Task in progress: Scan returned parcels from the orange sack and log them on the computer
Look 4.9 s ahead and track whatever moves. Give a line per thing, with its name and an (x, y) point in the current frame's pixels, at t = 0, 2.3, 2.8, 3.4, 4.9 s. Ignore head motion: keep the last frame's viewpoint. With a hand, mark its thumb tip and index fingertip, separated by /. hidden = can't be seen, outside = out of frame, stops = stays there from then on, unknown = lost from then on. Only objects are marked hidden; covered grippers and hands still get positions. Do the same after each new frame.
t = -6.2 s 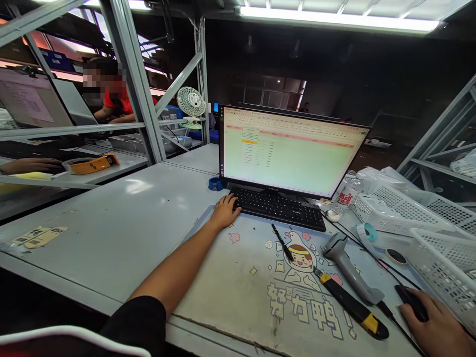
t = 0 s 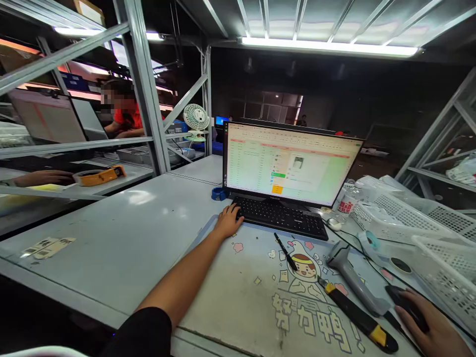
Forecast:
black computer mouse: (406, 305) (413, 304) (416, 305) (418, 315) (418, 315)
left hand: (241, 217)/(239, 208) (262, 300)/(252, 306) (242, 213)/(237, 201) (251, 219)/(244, 203) (249, 217)/(243, 202)
right hand: (399, 308)/(398, 294) (409, 305)/(404, 291) (410, 301)/(411, 286) (266, 218)/(266, 211) (275, 223)/(276, 216)

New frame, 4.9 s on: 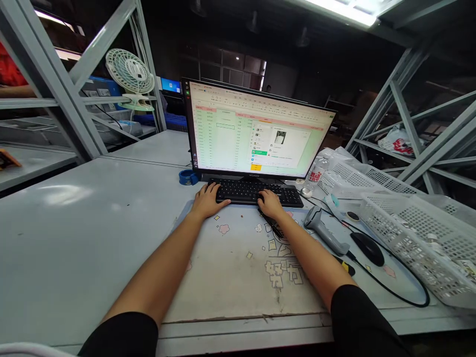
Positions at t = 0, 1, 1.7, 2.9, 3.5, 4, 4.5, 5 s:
black computer mouse: (367, 248) (367, 248) (367, 248) (357, 238) (368, 242) (364, 243) stops
left hand: (229, 199)/(219, 184) (232, 191)/(218, 181) (234, 196)/(225, 186) (234, 196)/(226, 185) (245, 197)/(239, 185) (276, 199)/(269, 187) (258, 193)/(252, 184) (225, 189)/(215, 182)
right hand: (257, 200)/(256, 193) (250, 202)/(250, 193) (243, 194)/(246, 189) (342, 223)/(339, 216) (364, 243)/(364, 231) (360, 245)/(359, 232) (358, 245)/(357, 232) (359, 245)/(355, 235)

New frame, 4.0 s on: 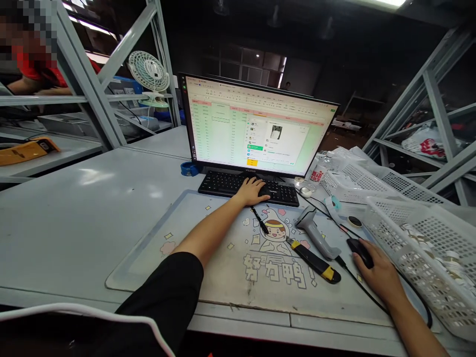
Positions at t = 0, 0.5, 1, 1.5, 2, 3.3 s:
left hand: (269, 196)/(265, 184) (251, 188)/(247, 179) (219, 182)/(212, 175) (219, 183)/(212, 176) stops

